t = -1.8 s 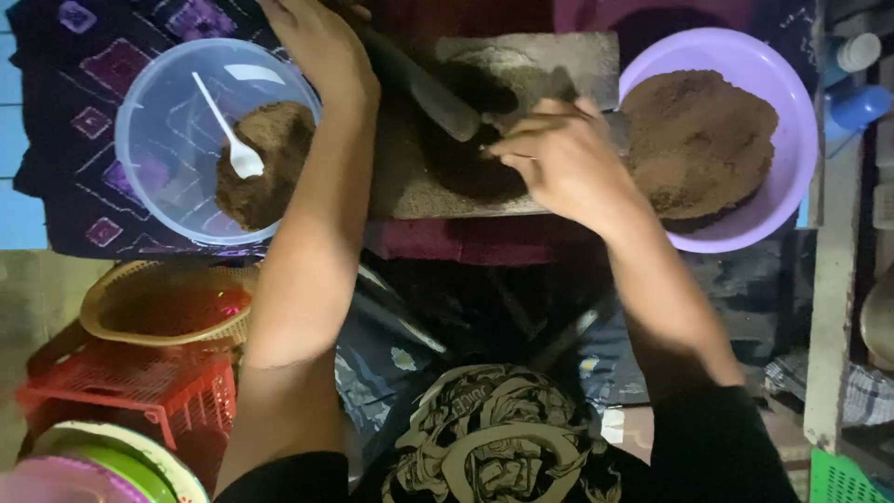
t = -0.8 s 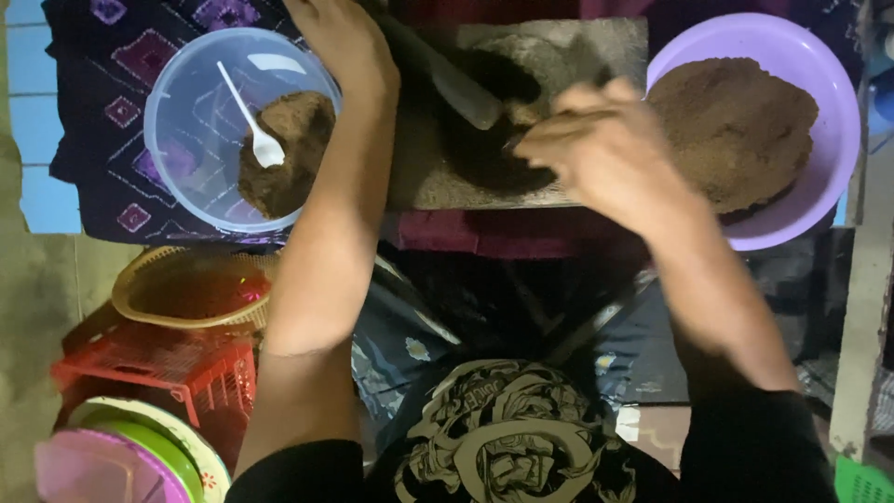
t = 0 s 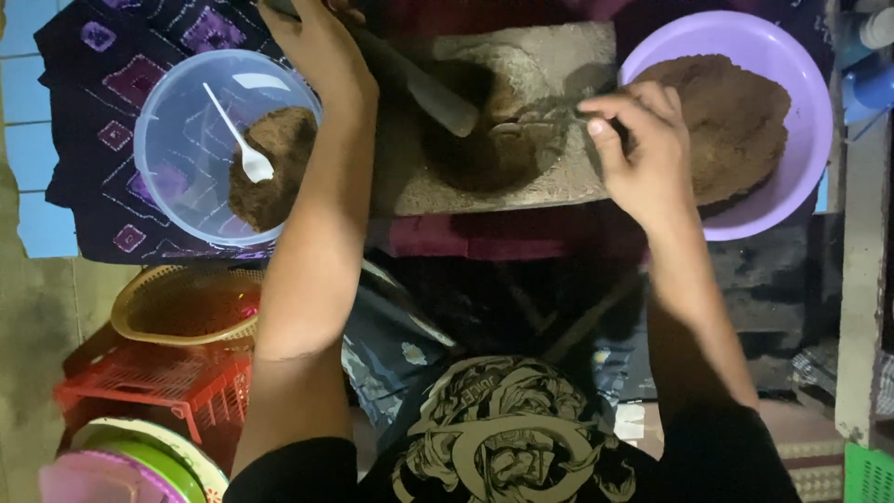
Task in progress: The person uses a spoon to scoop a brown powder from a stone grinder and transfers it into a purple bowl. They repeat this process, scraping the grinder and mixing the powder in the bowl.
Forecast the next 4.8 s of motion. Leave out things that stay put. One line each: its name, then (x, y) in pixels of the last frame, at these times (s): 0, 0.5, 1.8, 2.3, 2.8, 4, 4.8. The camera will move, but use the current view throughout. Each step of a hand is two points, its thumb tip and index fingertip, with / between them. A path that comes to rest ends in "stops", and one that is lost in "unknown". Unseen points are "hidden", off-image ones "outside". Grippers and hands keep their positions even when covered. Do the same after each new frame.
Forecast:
metal spoon: (548, 120) (538, 117) (531, 88) stops
long grey pestle: (394, 67) (392, 65) (472, 12) (463, 13) (481, 53) (629, 225) (603, 248)
left hand: outside outside (466, 7)/outside (383, 61)/(385, 34) (372, 71)/(387, 37) (632, 170)/(610, 141) (610, 220)/(626, 207)
right hand: (591, 121)/(586, 107) (571, 109)/(567, 88) (599, 19)/(577, 8) outside outside/(495, 9) (639, 301)/(608, 295) (612, 293)/(595, 308)

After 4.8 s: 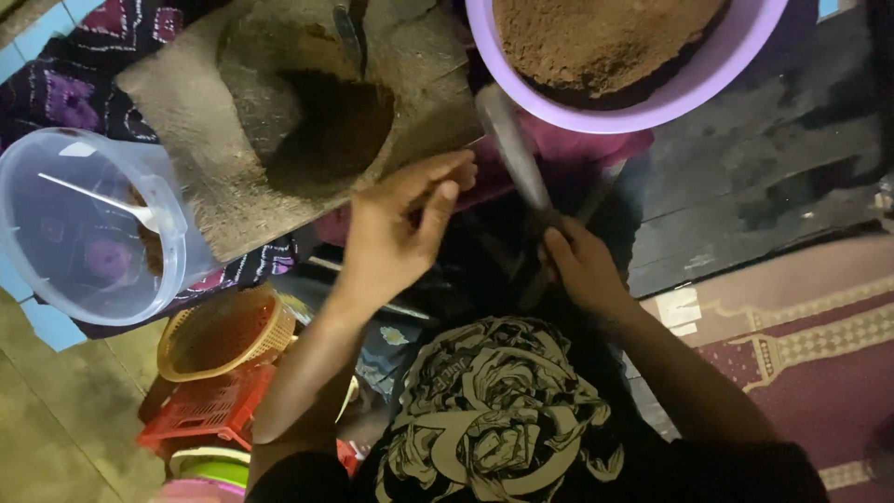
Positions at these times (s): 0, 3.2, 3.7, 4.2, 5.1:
metal spoon: (346, 34) (396, 150) (398, 154) (392, 97) (399, 73)
right hand: (549, 229)/(540, 248) (384, 182)/(383, 173) (400, 166)/(379, 163) (389, 93)/(364, 108) (393, 56)/(362, 64)

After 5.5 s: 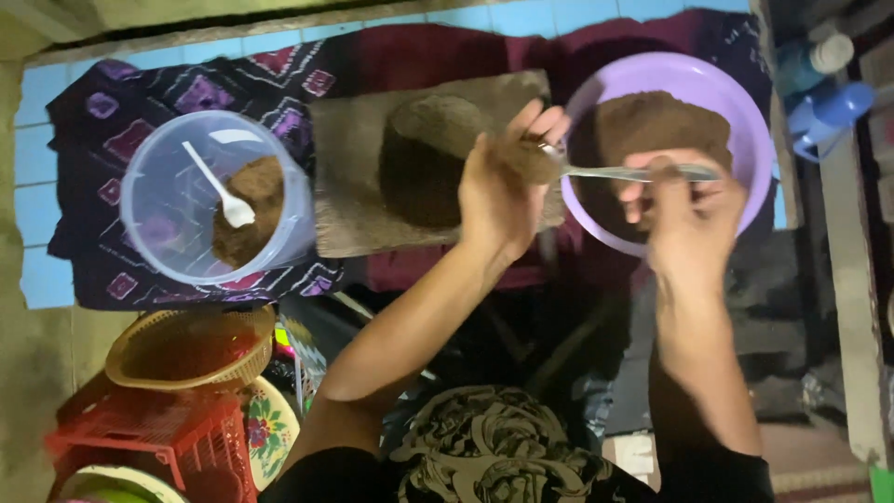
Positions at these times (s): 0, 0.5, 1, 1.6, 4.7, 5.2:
metal spoon: (603, 170) (701, 199) (713, 196) (722, 121) (470, 223) (458, 247)
left hand: (484, 132)/(537, 105) (625, 153)/(625, 105) (596, 167)/(600, 131) (597, 181)/(605, 145) (401, 148)/(373, 126) (397, 147)/(370, 120)
right hand: (654, 160)/(631, 159) (732, 229)/(715, 226) (739, 217)/(718, 209) (748, 131)/(732, 127) (487, 238)/(481, 235) (483, 247)/(472, 242)

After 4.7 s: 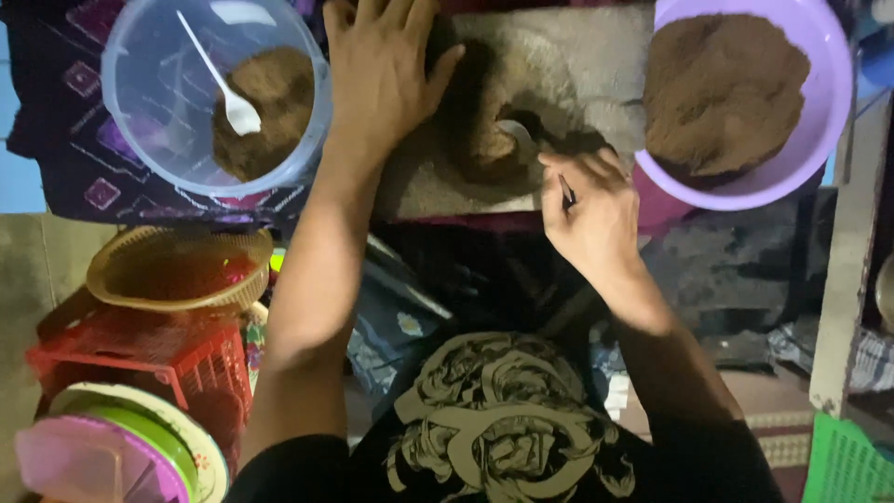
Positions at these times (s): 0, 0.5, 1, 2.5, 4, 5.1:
metal spoon: (534, 149) (515, 178) (551, 128) (624, 64) (846, 141) (809, 141)
left hand: (460, 48)/(432, 13) (455, 47)/(430, 4) (454, 22)/outside (458, 33)/outside (640, 122)/(697, 56) (707, 82)/(737, 35)
right hand: (553, 170)/(543, 166) (545, 179)/(531, 173) (596, 126)/(572, 122) (679, 39)/(649, 45) (860, 177)/(848, 163) (857, 161)/(840, 157)

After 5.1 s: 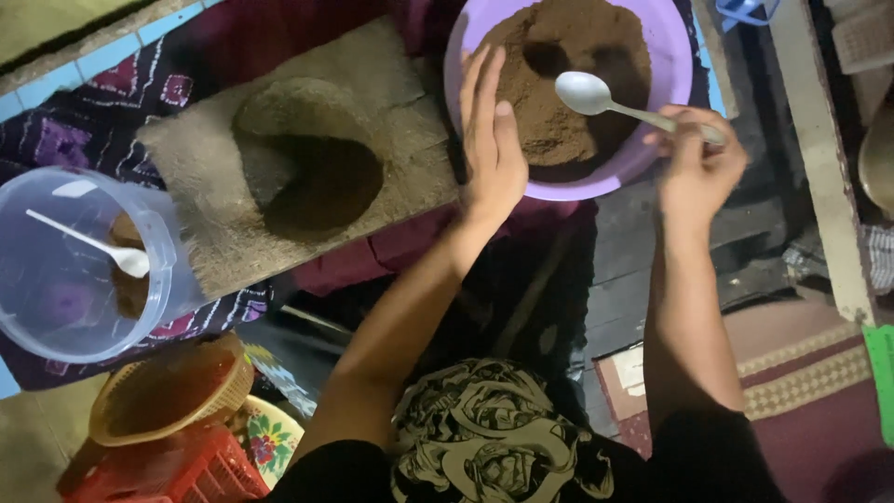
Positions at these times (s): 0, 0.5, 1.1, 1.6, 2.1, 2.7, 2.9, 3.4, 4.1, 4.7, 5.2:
metal spoon: (637, 113) (606, 110) (301, 129) (323, 230) (355, 207) (347, 244) (348, 232) (336, 174) (353, 144) (473, 111) (657, 105)
left hand: (497, 104)/(500, 55) (396, 88)/(472, 18) (250, 118)/(201, 60) (247, 147)/(209, 126) (249, 160)/(215, 138) (250, 158)/(215, 139) (253, 155)/(218, 132) (256, 121)/(225, 88) (204, 159)/(259, 102) (301, 99)/(359, 52) (516, 102)/(499, 51)
right hand: (686, 119)/(671, 119) (675, 112)/(654, 112) (334, 150)/(310, 141) (355, 227)/(322, 252) (372, 216)/(372, 207) (374, 239)/(361, 233) (378, 219)/(362, 225) (367, 151)/(346, 161) (381, 107)/(358, 123) (512, 68)/(493, 83) (722, 109)/(688, 119)

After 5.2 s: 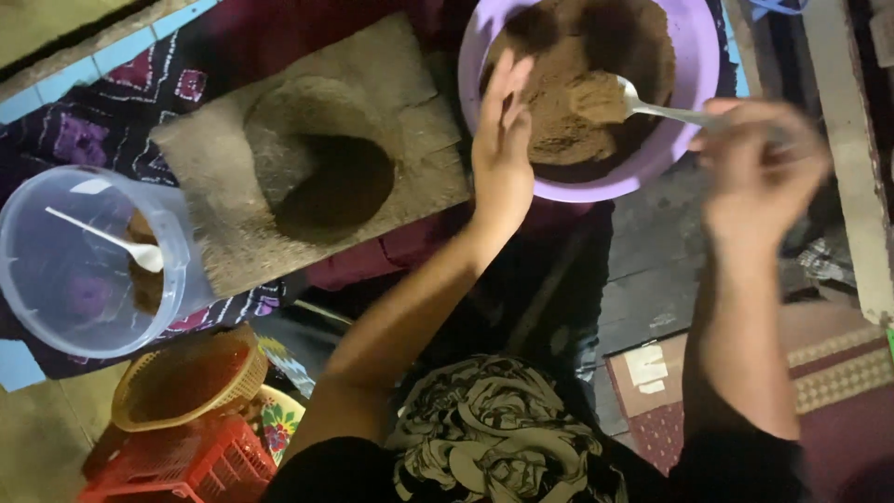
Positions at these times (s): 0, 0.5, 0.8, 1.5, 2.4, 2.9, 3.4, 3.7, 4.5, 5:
metal spoon: (673, 113) (651, 68) (603, 142) (605, 25) (641, 146) (533, 124) (256, 211) (341, 186) (337, 188) (367, 230)
left hand: (525, 111)/(508, 56) (504, 146)/(499, 80) (507, 127)/(498, 82) (505, 126)/(496, 82) (499, 121)/(537, 89) (260, 159)/(286, 69) (261, 134)/(215, 104) (259, 156)/(209, 128) (238, 172)/(194, 159) (252, 170)/(202, 141)
right hand: (743, 119)/(706, 128) (670, 89)/(659, 77) (640, 169)/(625, 154) (658, 25)/(630, 18) (696, 150)/(680, 155) (589, 102)/(583, 114) (287, 208)/(268, 232) (380, 200)/(357, 208) (354, 199)/(353, 187) (388, 251)/(389, 246)

